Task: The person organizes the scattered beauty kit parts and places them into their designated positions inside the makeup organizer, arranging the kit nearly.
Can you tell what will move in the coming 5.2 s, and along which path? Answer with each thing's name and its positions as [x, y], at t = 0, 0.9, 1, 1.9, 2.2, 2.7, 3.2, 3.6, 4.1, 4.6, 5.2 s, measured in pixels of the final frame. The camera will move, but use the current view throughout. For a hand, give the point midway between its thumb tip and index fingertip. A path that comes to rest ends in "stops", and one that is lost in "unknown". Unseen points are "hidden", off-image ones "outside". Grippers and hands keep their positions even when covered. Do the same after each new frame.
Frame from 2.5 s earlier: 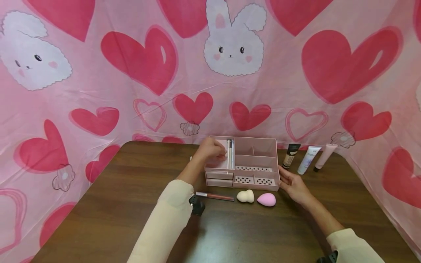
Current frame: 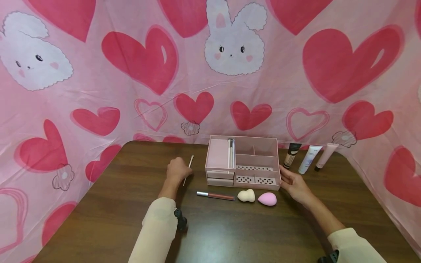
thin pale pink makeup brush: [188, 170] [186, 169] [187, 168] [193, 159] [196, 156] [201, 149] [208, 146] [215, 147] [220, 148] [224, 149] [227, 152]
left hand: [187, 173] [186, 171] [186, 171] [193, 161] [196, 158] [201, 151] [208, 147] [215, 149] [221, 150] [225, 152] [227, 155]

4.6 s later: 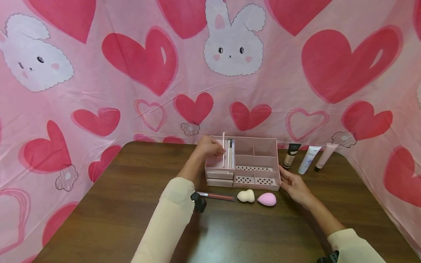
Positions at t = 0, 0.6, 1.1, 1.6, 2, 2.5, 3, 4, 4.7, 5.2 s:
left hand: [225, 152] [226, 155] [227, 158] [226, 158] [226, 158] [218, 149] [208, 148] [209, 156] stops

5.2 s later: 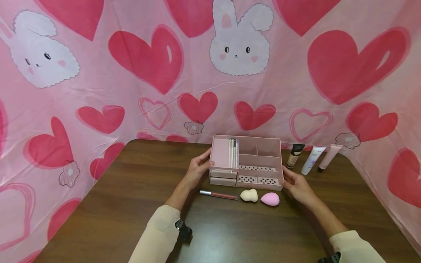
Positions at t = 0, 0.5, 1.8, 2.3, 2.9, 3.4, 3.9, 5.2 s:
brown lip pencil with silver cap: [218, 195] [218, 195] [218, 195] [216, 195] [216, 196] [218, 195] [223, 189] [255, 165]
right hand: [282, 175] [270, 173] [215, 201] [213, 200] [213, 200] [216, 198] [222, 193] [254, 166]

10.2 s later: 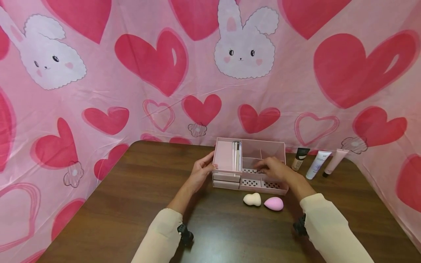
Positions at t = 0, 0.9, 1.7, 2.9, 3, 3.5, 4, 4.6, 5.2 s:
cream gourd-shaped makeup sponge: [253, 199] [253, 199] [253, 199] [252, 199] [252, 198] [253, 198] [253, 197] [254, 193] [257, 182]
right hand: [259, 170] [266, 171] [260, 190] [256, 203] [256, 203] [256, 202] [256, 201] [258, 196] [261, 185]

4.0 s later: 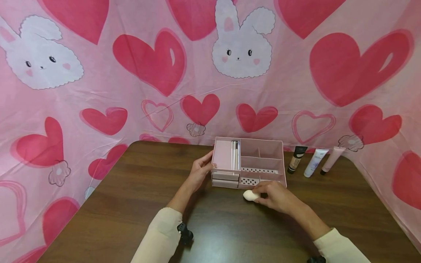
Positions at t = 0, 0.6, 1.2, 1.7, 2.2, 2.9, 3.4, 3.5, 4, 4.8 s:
cream gourd-shaped makeup sponge: [251, 196] [253, 192] [255, 180] [252, 177] [249, 178] stops
right hand: [255, 200] [256, 195] [260, 183] [256, 180] [253, 181] [251, 183] [251, 183] [251, 183] [251, 183] [257, 182]

